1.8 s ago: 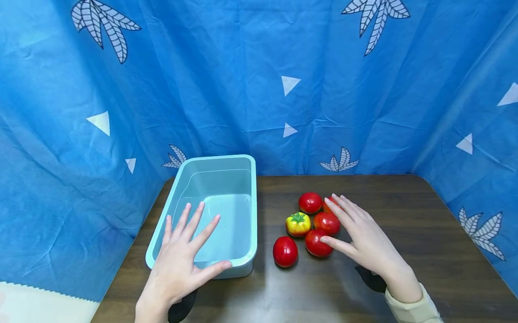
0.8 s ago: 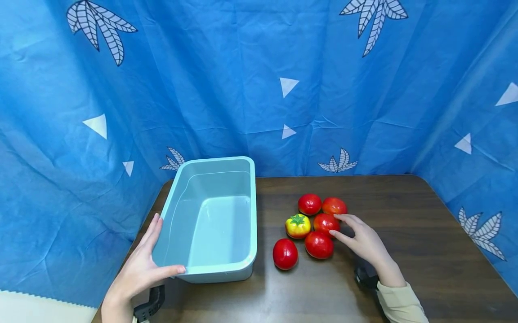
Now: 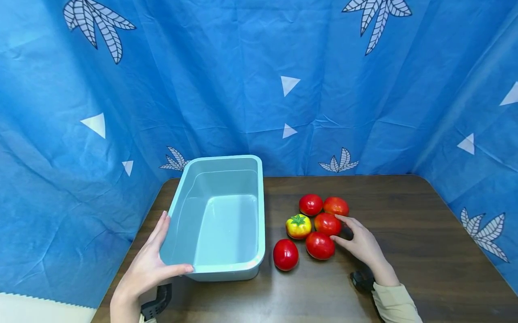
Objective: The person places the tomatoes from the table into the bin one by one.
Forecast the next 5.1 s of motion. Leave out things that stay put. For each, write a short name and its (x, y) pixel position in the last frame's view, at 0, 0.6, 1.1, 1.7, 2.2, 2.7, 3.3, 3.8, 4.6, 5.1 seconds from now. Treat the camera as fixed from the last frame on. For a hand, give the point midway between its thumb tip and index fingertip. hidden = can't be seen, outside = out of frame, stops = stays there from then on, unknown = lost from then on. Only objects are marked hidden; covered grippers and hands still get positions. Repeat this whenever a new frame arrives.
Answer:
light blue plastic bin: (217, 216) (232, 214) hidden hidden (239, 213) stops
red and yellow tomato: (328, 224) (328, 224) (328, 224) (328, 224) (326, 227) (328, 222) (324, 209) (310, 198) (271, 201) (258, 248)
left hand: (176, 240) (192, 236) unknown
right hand: (335, 229) (333, 230) (331, 230) (331, 230) (332, 232) (334, 226) (331, 213) (318, 200) (279, 201) (279, 203)

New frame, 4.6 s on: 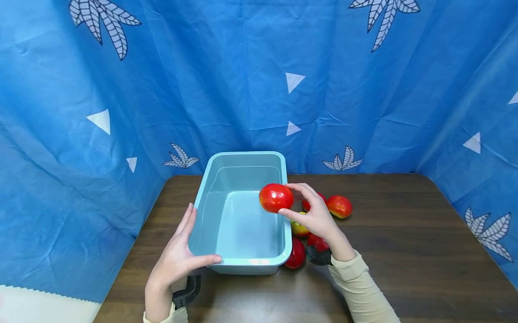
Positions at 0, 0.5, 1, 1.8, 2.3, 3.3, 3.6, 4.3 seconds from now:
red and yellow tomato: (276, 198) (264, 238) stops
right hand: (283, 199) (284, 200) (299, 203) (334, 192) (344, 191) (342, 202) (342, 202) (343, 198)

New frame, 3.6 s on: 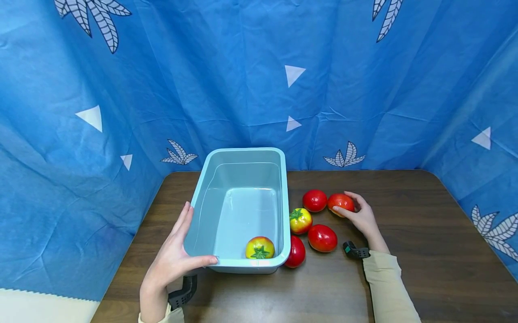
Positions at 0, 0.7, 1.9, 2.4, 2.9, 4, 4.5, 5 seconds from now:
orange-red tomato: (341, 205) (341, 201) (342, 192) (324, 194) (298, 201) (268, 216) (264, 248) (264, 248)
right hand: (344, 200) (345, 196) (346, 187) (327, 189) (300, 197) (267, 215) (277, 210) (291, 205)

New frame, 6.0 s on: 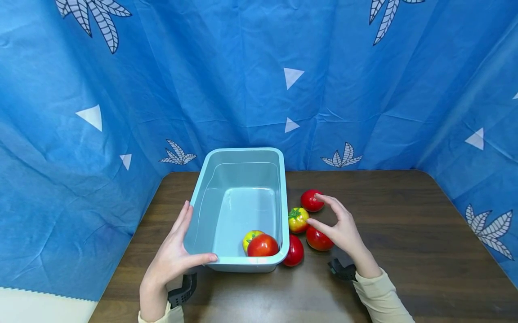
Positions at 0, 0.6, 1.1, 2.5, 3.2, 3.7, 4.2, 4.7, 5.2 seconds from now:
red and yellow tomato: (319, 239) (319, 239) (319, 239) (322, 224) (324, 213) (317, 204) (305, 204) (292, 209) (278, 216)
right hand: (315, 210) (321, 229) (320, 237) (323, 224) (327, 213) (321, 204) (309, 204) (294, 209) (281, 216)

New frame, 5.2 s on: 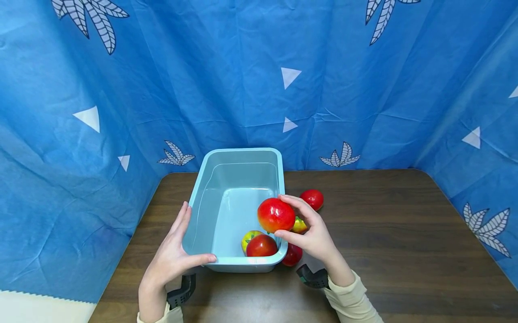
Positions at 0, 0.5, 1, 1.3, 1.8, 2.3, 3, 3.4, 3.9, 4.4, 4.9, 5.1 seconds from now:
red and yellow tomato: (276, 215) (268, 221) (244, 208) stops
red and yellow tomato: (312, 199) (312, 199) (312, 199) (312, 199) (312, 199) (312, 199) (312, 199) (312, 199) (312, 197) (312, 195) (315, 188) (316, 187)
right hand: (279, 216) (273, 222) (277, 219) (286, 214) (306, 193) (316, 186) (317, 191) (315, 194) (313, 197) (316, 192) (319, 186) (320, 185)

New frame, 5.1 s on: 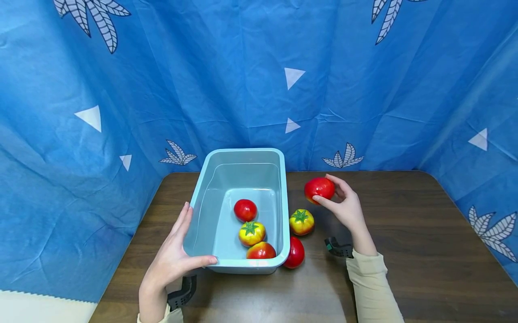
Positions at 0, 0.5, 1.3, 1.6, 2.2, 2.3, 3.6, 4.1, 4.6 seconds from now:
red and yellow tomato: (320, 189) (318, 193) (309, 202) (299, 209) (282, 220) (279, 222) (226, 247) stops
right hand: (323, 186) (322, 190) (313, 199) (303, 206) (286, 218) (281, 219) (274, 224) (290, 209) (304, 198)

